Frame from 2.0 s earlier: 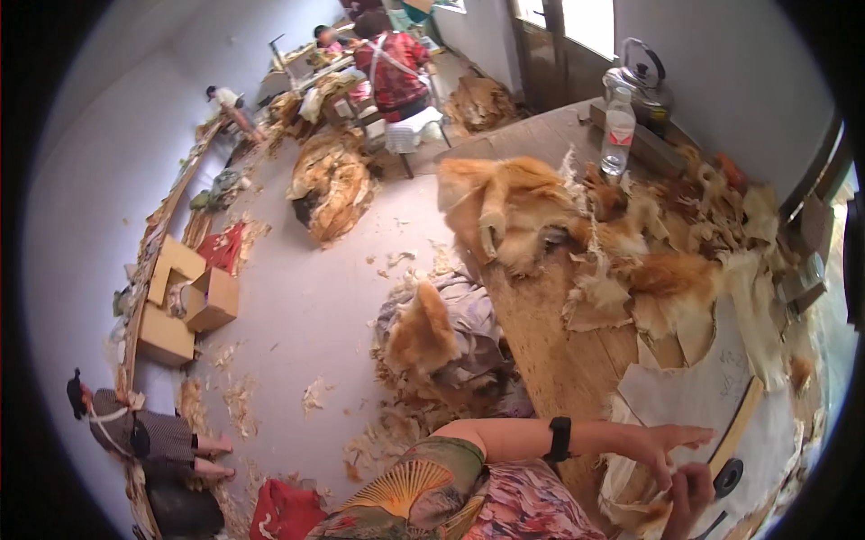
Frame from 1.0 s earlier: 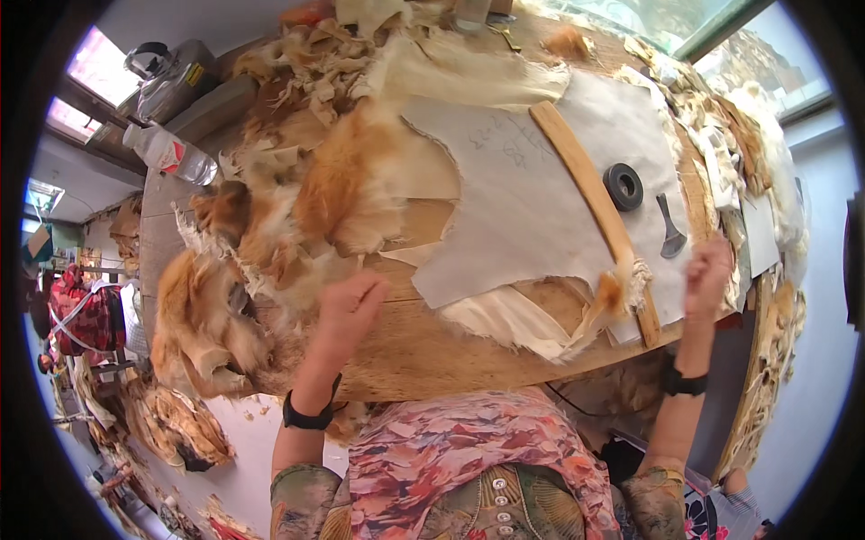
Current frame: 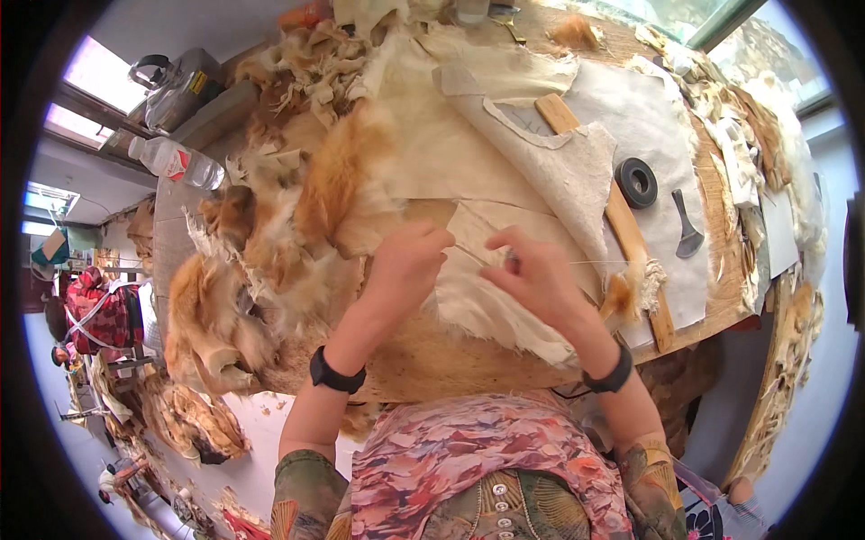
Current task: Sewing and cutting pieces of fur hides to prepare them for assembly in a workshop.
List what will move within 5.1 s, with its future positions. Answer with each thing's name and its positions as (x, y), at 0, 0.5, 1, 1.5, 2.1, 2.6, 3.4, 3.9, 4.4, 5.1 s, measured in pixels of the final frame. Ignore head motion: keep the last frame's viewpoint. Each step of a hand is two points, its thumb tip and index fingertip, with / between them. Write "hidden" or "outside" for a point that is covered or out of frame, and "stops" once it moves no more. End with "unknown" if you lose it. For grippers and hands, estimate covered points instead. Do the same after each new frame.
sewing needle with white thread: (511, 256) (480, 250) (470, 243) (471, 236) (466, 244) (463, 249) (484, 228) (473, 236) (464, 243) hidden
left hand: (440, 255)/(449, 242) (450, 246)/(455, 236) (457, 244)/(460, 237) (456, 245)/(457, 239) (456, 247)/(458, 240) (457, 248)/(456, 241) (455, 246)/(454, 239) (449, 242)/(451, 231) (447, 274)/(455, 252) (448, 276)/(458, 252)
right hand: (488, 273)/(496, 248) (475, 261)/(485, 242) (479, 248)/(483, 239) (484, 233)/(485, 232) (469, 252)/(482, 238) (471, 253)/(465, 199) (508, 207)/(506, 209) (572, 246)/(575, 206) (476, 240)/(478, 237) (577, 272)/(572, 252)

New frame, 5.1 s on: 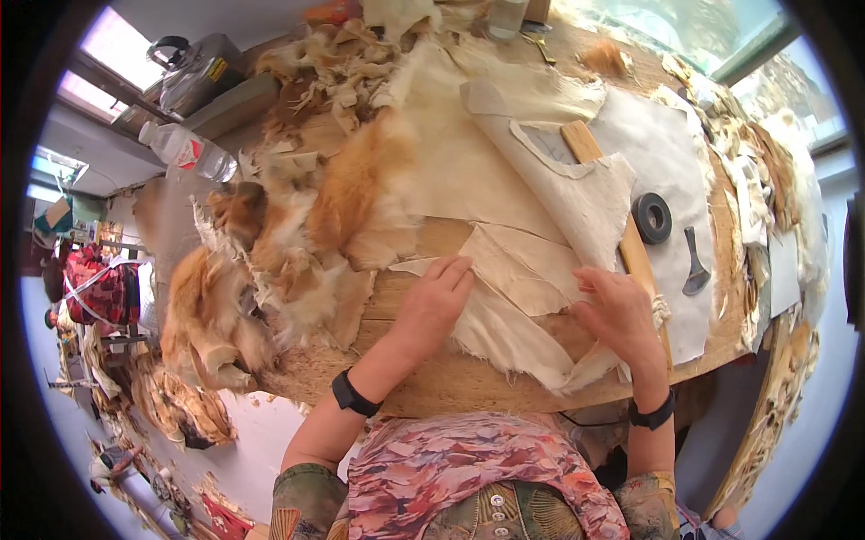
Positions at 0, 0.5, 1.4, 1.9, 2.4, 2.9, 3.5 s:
cream hide strip with orange fur tip: (500, 331) (523, 330) (489, 328) (489, 332) (483, 330) (498, 331) (483, 331)
sewing needle with white thread: hidden hidden (505, 310) (493, 293) (493, 291) (597, 257) (490, 293)
left hand: (456, 296)/(468, 273) (488, 288)/(486, 278) (460, 268)/(462, 255) (481, 261)/(480, 260) (476, 260)/(473, 257) (464, 263)/(466, 250) (467, 271)/(466, 260)
right hand: (585, 303)/(582, 282) (598, 277)/(600, 277) (514, 323)/(512, 314) (504, 303)/(503, 300) (496, 310)/(499, 307) (600, 263)/(593, 266) (494, 314)/(494, 311)

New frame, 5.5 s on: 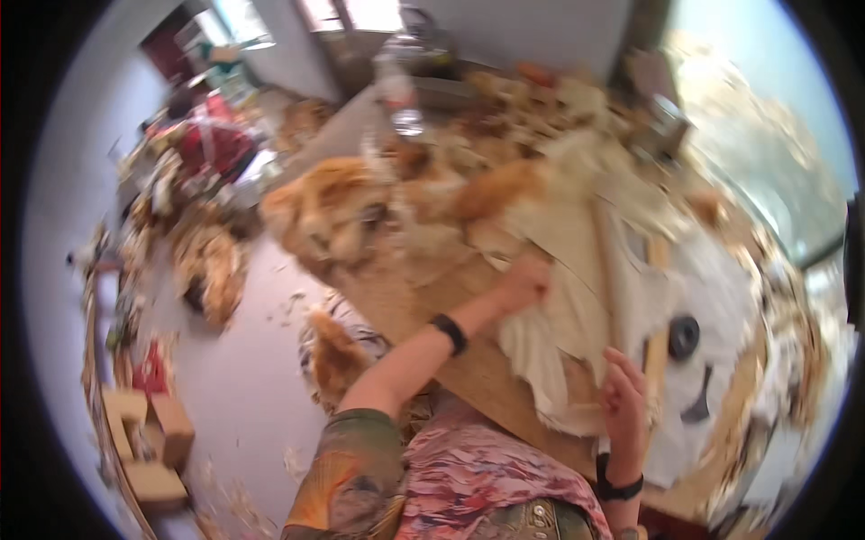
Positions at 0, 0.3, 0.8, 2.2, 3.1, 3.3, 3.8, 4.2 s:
sewing needle with white thread: hidden (600, 378) (558, 387) (546, 316) (554, 351) (553, 348) stops
left hand: (555, 304)/(552, 301) (538, 297)/(541, 289) (517, 365)/(514, 360) (516, 334)/(537, 310) (520, 361)/(545, 310) (520, 360)/(545, 310) (548, 327)/(563, 318) (549, 325)/(557, 322)
right hand: (613, 368)/(608, 352) (595, 397)/(599, 367) (562, 400)/(555, 384) (554, 323)/(557, 318) (553, 354)/(557, 360) (553, 355)/(555, 359) (553, 354)/(559, 356) (558, 351)/(572, 348)

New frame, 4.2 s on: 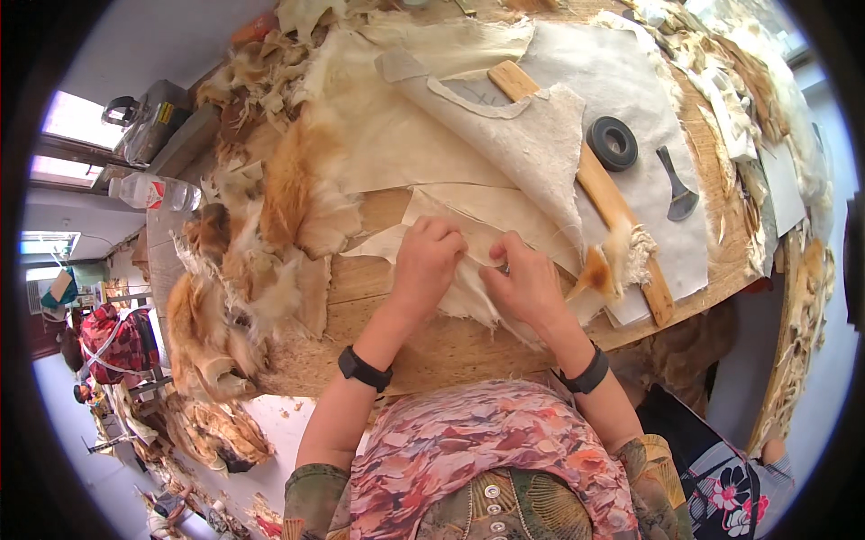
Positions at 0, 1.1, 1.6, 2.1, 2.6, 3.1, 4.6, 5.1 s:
cream hide strip with orange fur tip: (473, 294) (480, 295) (479, 296) (479, 295) (474, 293) (489, 301) (474, 300) (494, 300)
sewing needle with white thread: (484, 265) (473, 245) (467, 253) (465, 248) (463, 242) (506, 269) (484, 296) (623, 227)
right hand: (489, 270)/(501, 253) (484, 243)/(490, 241) (472, 258)/(482, 246) (469, 261)/(454, 206) (476, 260)/(468, 247) (525, 241)/(524, 244) (489, 300)/(492, 295) (612, 226)/(612, 225)

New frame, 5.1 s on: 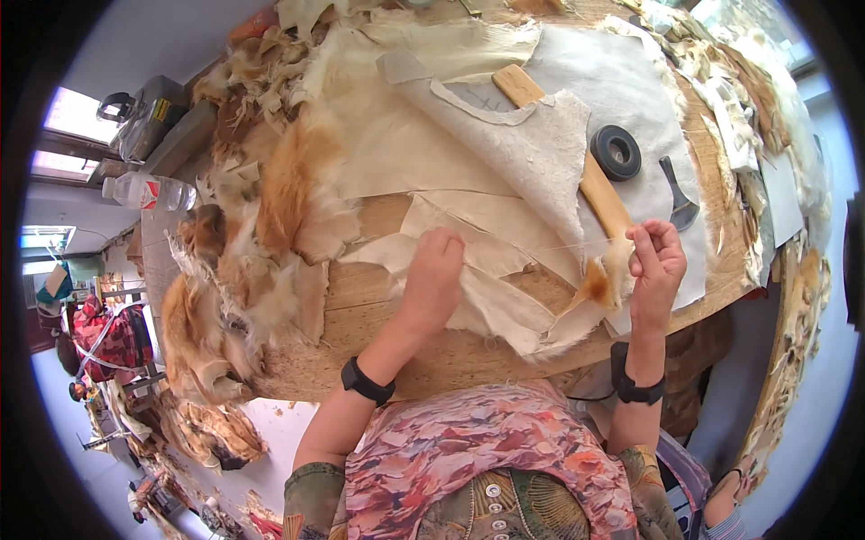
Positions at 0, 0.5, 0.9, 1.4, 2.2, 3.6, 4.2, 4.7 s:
grey-white pattern template with writing: (527, 142) (527, 142) (527, 142) (527, 142) (527, 142) (527, 142) (469, 190) (476, 185)
cream hide strip with orange fur tip: (493, 308) (500, 319) (469, 307) (487, 310) (486, 308) (535, 311) (534, 343) (534, 343)
sewing needle with white thread: (624, 238) (490, 280) (478, 303) (511, 281) (567, 239) hidden hidden hidden
left hand: (459, 260)/(457, 257) (492, 316)/(495, 299) (454, 267)/(457, 259) (452, 266)/(451, 258) (452, 267)/(449, 264) (451, 289)/(454, 269) (476, 309)/(452, 284) (465, 308)/(439, 286)
right hand: (614, 237)/(614, 235) (504, 281)/(502, 272) (489, 307)/(490, 302) (542, 294)/(541, 288) (576, 246)/(579, 246) (654, 132)/(654, 105) (509, 316)/(482, 298) (476, 271)/(451, 261)

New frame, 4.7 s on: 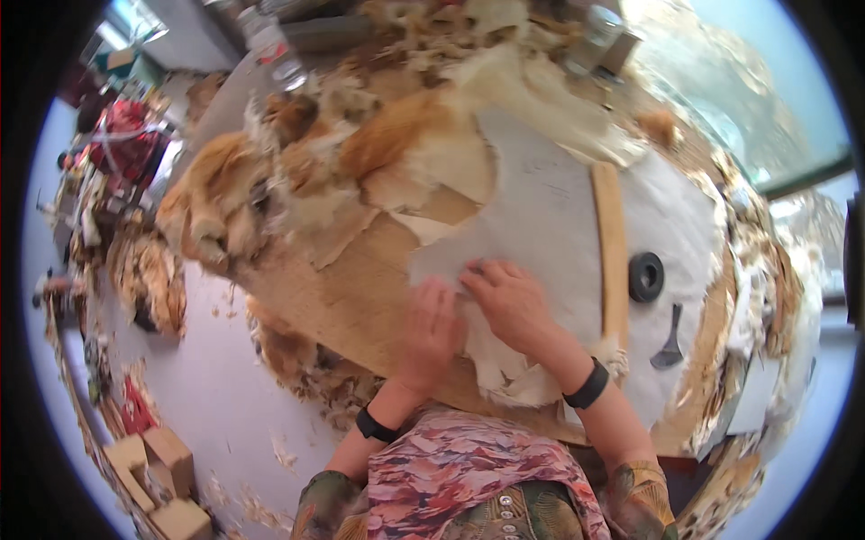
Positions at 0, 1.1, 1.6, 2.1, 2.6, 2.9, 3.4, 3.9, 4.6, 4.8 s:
cream hide strip with orange fur tip: (503, 371) (503, 371) (503, 371) (503, 371) (452, 320) (449, 315) (446, 313) (442, 313) (452, 316) (447, 320)
flat wooden ruler: (614, 277) (614, 277) (610, 292) (516, 286) (496, 282) stops
dark fan-bladed fur knife: (670, 339) (667, 325) (616, 305) (554, 300) (515, 277) (537, 234) (494, 274) (480, 284) (454, 285) (422, 283)
left hand: (453, 322)/(447, 290) (418, 313)/(414, 282) (429, 314)/(423, 281) (430, 316)/(422, 283) (492, 344)/(485, 319) (496, 340)/(486, 318) (485, 331)/(482, 319) (484, 333)/(484, 321) (481, 338)/(481, 328) (475, 346)/(474, 335)
right hand: (481, 298)/(467, 277) (657, 326)/(671, 328) (601, 312)/(629, 303) (556, 319)/(570, 287) (516, 302)/(525, 286) (536, 207)/(518, 219) (481, 289)/(470, 280) (478, 298)/(467, 289) (452, 300)/(441, 292) (428, 297)/(416, 288)

